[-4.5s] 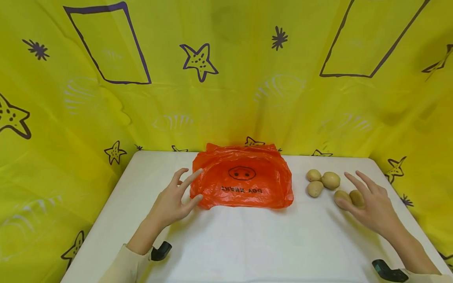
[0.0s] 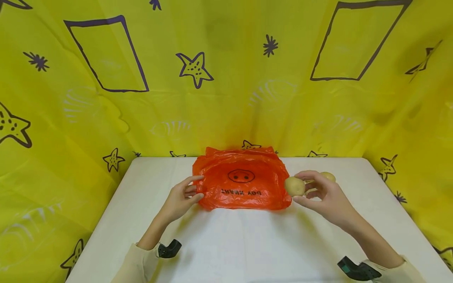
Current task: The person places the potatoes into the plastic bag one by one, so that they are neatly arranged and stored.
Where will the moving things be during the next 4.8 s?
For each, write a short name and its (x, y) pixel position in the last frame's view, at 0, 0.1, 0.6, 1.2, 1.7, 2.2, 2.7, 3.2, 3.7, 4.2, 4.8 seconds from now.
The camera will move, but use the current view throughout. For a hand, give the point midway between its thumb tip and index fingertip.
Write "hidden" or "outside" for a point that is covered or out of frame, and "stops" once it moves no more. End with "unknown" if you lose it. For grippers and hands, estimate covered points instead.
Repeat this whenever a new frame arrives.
small round potato: (294, 186) (284, 187) (252, 185) (230, 180) (219, 180) stops
right hand: (298, 189) (288, 189) (254, 187) (232, 180) (221, 179) (220, 181) (219, 179) (219, 180) (223, 184) (228, 191) (241, 197)

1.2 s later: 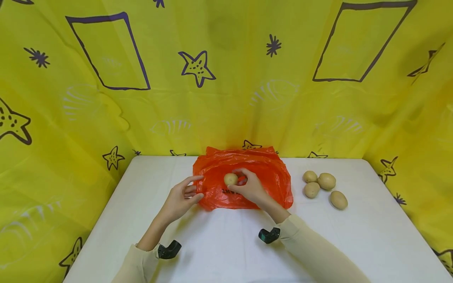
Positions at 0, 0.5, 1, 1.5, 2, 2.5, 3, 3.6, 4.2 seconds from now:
small round potato: (231, 180) (220, 180) stops
right hand: (233, 180) (222, 178) (220, 180) (219, 179) (220, 179) (224, 184) (229, 191) (242, 197) (282, 186)

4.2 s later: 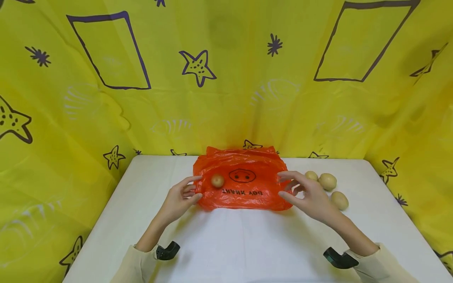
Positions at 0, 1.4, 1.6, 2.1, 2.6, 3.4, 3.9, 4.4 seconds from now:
right hand: (283, 186) (340, 185) (344, 187) (346, 192) (343, 198) (344, 201) stops

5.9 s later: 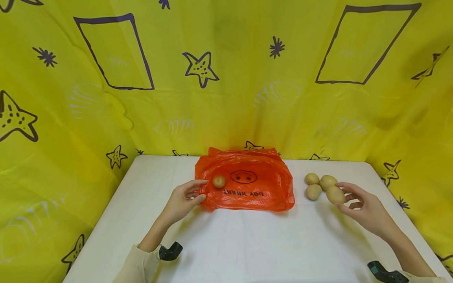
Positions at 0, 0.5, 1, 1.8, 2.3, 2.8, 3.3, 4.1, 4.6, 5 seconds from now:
oval potato: (335, 196) (325, 193) (308, 193) (269, 195) (247, 192) (238, 185) (234, 182) (230, 181) stops
right hand: (340, 196) (330, 195) (313, 195) (272, 196) (249, 193) (241, 186) (236, 181) (233, 180) (233, 180) (230, 182)

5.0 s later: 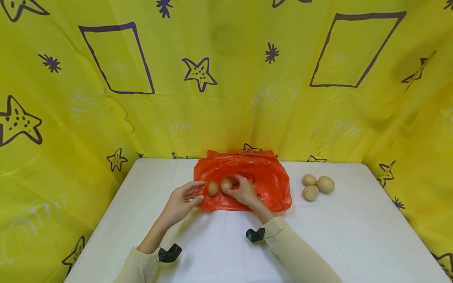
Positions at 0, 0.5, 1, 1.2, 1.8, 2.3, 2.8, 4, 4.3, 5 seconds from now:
right hand: (228, 184) (228, 184) (230, 189) (232, 190) (245, 183) (264, 173) (288, 165) (330, 173) (331, 177) (329, 183)

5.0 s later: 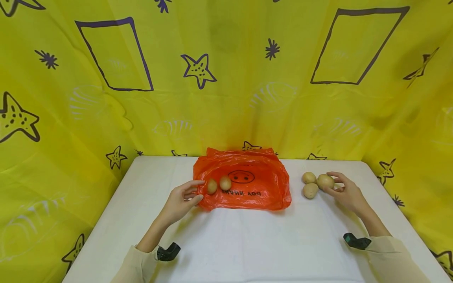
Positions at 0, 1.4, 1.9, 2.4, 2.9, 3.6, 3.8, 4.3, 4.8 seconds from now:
large potato: (326, 182) (326, 182) (325, 182) (326, 183) (329, 184) (328, 185) (327, 185) (320, 186) (306, 189)
right hand: (329, 181) (329, 181) (329, 181) (329, 182) (333, 183) (333, 185) (331, 186) (325, 187) (311, 191)

